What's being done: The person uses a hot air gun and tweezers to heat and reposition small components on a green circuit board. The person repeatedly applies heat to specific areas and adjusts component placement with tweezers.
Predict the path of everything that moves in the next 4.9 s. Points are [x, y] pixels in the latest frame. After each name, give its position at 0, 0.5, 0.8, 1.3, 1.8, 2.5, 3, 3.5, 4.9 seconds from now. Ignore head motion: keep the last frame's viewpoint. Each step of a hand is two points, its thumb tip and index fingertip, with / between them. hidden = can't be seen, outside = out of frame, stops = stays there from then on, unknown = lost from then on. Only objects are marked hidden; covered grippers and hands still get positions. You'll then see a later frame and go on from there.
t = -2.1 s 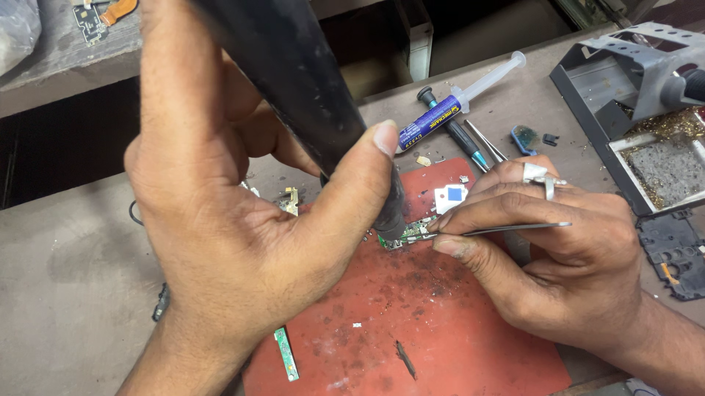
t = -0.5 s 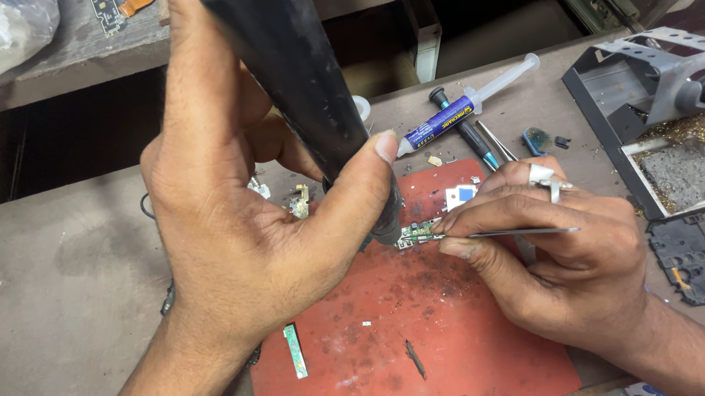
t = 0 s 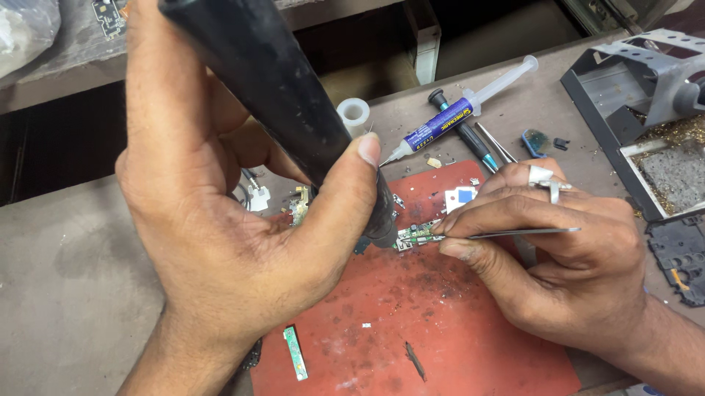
black hot air gun: [284, 101] [282, 101] [280, 100] [276, 104] [274, 105] [274, 108] [275, 104] [270, 103] [267, 104]
dark metal tweezers: [498, 233] [494, 232] [494, 233] [494, 244] [493, 245] [523, 174] [499, 196] [496, 205] [502, 212]
left hand: [351, 129]/outside [352, 131]/outside [352, 131]/outside [350, 133]/outside [346, 132]/outside [352, 134]/outside [362, 120]/outside [349, 132]/outside [353, 125]/outside
right hand: [453, 244]/[459, 230] [449, 240]/[458, 232] [448, 240]/[457, 232] [446, 246]/[457, 240] [442, 251]/[456, 244] [493, 190]/[508, 160] [473, 217]/[477, 196] [466, 223]/[475, 209] [460, 234]/[484, 210]

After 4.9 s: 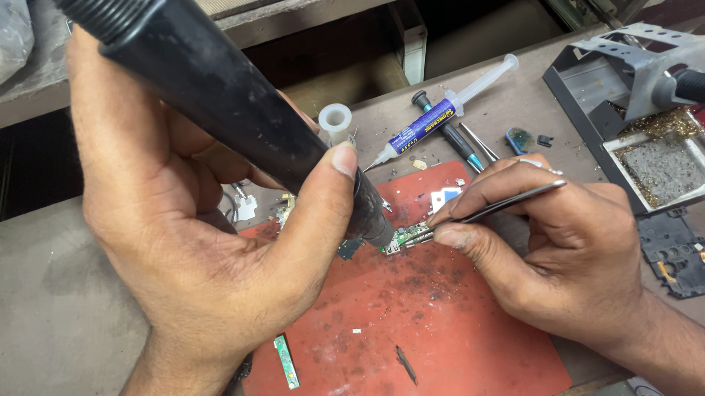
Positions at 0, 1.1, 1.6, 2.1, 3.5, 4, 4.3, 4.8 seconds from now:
black hot air gun: [239, 117] [224, 109] [247, 114] [259, 116] [235, 122] stops
dark metal tweezers: [485, 212] [474, 218] stops
left hand: [325, 134]/outside [322, 134]/outside [324, 138]/outside [325, 141]/outside [318, 136]/outside [312, 149]/[132, 8] [316, 148]/[128, 4] [317, 146]/[129, 3]
right hand: [444, 237]/[466, 212] [435, 238]/[456, 216] [429, 240]/[448, 220] stops

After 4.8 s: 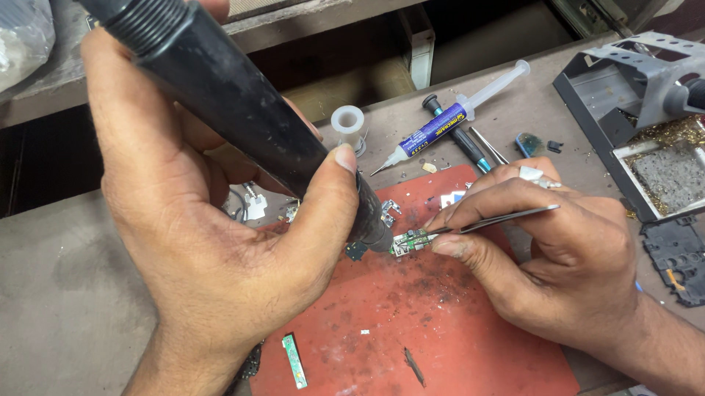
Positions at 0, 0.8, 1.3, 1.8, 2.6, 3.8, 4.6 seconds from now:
black hot air gun: [251, 122] [248, 124] [247, 124] [245, 124] [242, 124] [240, 125] [232, 126]
left hand: [330, 147]/[151, 4] [335, 128]/outside [330, 145]/outside [324, 155]/[132, 10] [322, 156]/[138, 13] [337, 125]/outside [324, 141]/[127, 3]

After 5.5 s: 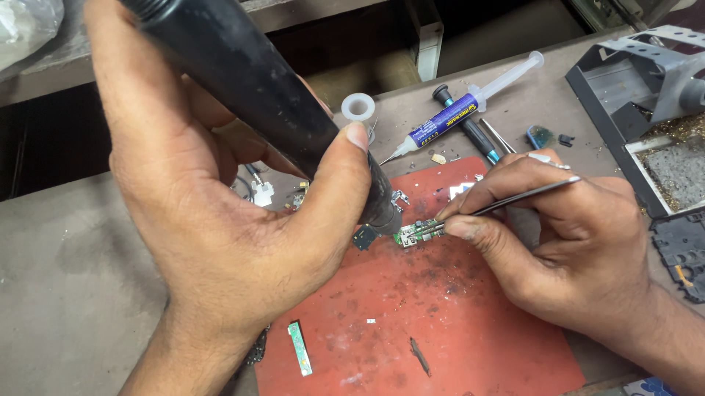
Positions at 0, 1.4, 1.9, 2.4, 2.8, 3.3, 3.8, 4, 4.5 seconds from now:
black hot air gun: [264, 95] [253, 101] [225, 96] [192, 105] [182, 103] [185, 98] [176, 125] [181, 130] [206, 141]
dark metal tweezers: [493, 207] [489, 188] [538, 165] [535, 164] [537, 162] [539, 159] [543, 154] [543, 155] [542, 149]
left hand: [349, 114]/outside [340, 112]/outside [328, 109]/outside [295, 101]/outside [289, 104]/[69, 6] [290, 103]/outside [265, 126]/[47, 25] [268, 132]/[86, 47] [284, 141]/[84, 39]
right hand: [462, 226]/[470, 205] [463, 211]/[469, 191] [506, 179]/[516, 152] [504, 185]/[519, 151] [502, 180]/[517, 142] [505, 178]/[523, 140] [516, 166]/[529, 124] [521, 162]/[537, 103] [515, 161]/[541, 104]

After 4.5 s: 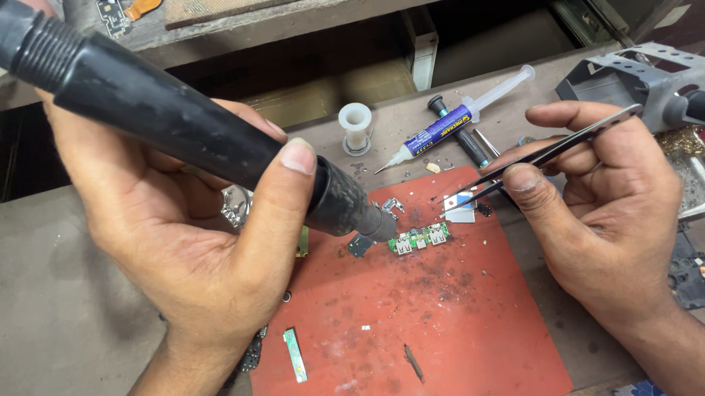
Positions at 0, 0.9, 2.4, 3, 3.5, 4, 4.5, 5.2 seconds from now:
black hot air gun: [211, 143] [208, 136] [219, 147] [220, 148] [225, 148] [261, 161] [223, 150] [232, 154]
left hand: [288, 145]/[97, 43] [288, 141]/[75, 39] [298, 151]/[101, 41] [298, 150]/[87, 36] [304, 151]/[97, 28] [338, 183]/[204, 90] [313, 162]/[142, 73] [317, 158]/[133, 46]
right hand: [513, 169]/[540, 113] [523, 164]/[552, 135] [516, 174]/[540, 145] [518, 173]/[540, 145] [517, 173]/[539, 144] [510, 176]/[529, 144] [501, 185]/[519, 152] [506, 182]/[524, 150]

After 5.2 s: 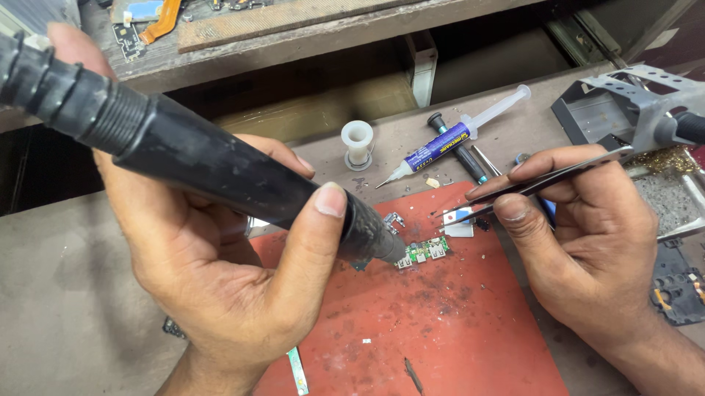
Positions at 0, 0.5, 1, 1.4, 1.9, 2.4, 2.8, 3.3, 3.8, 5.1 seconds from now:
black hot air gun: [245, 181] [243, 178] [239, 179] [248, 181] [227, 177] [206, 169] [187, 166] [200, 170] stops
dark metal tweezers: [535, 186] [577, 164] [570, 166] [569, 169] [565, 171] [525, 194] [514, 228] [508, 233] [509, 232] [509, 226]
left hand: [325, 185]/[155, 82] [318, 185]/[171, 114] [314, 184]/[153, 102] [321, 190]/[149, 93] [307, 184]/[147, 120] [289, 162]/[43, 86] [275, 169]/[35, 98] [285, 163]/[32, 80] [286, 164]/[36, 82] [281, 173]/[66, 98]
right hand: [505, 203]/[522, 172] [546, 172]/[571, 150] [540, 176]/[562, 153] [539, 181]/[560, 156] [537, 182]/[556, 155] [506, 213]/[517, 179] [480, 248]/[497, 218] [469, 252]/[490, 227] [470, 251]/[492, 227] [469, 242]/[492, 216]

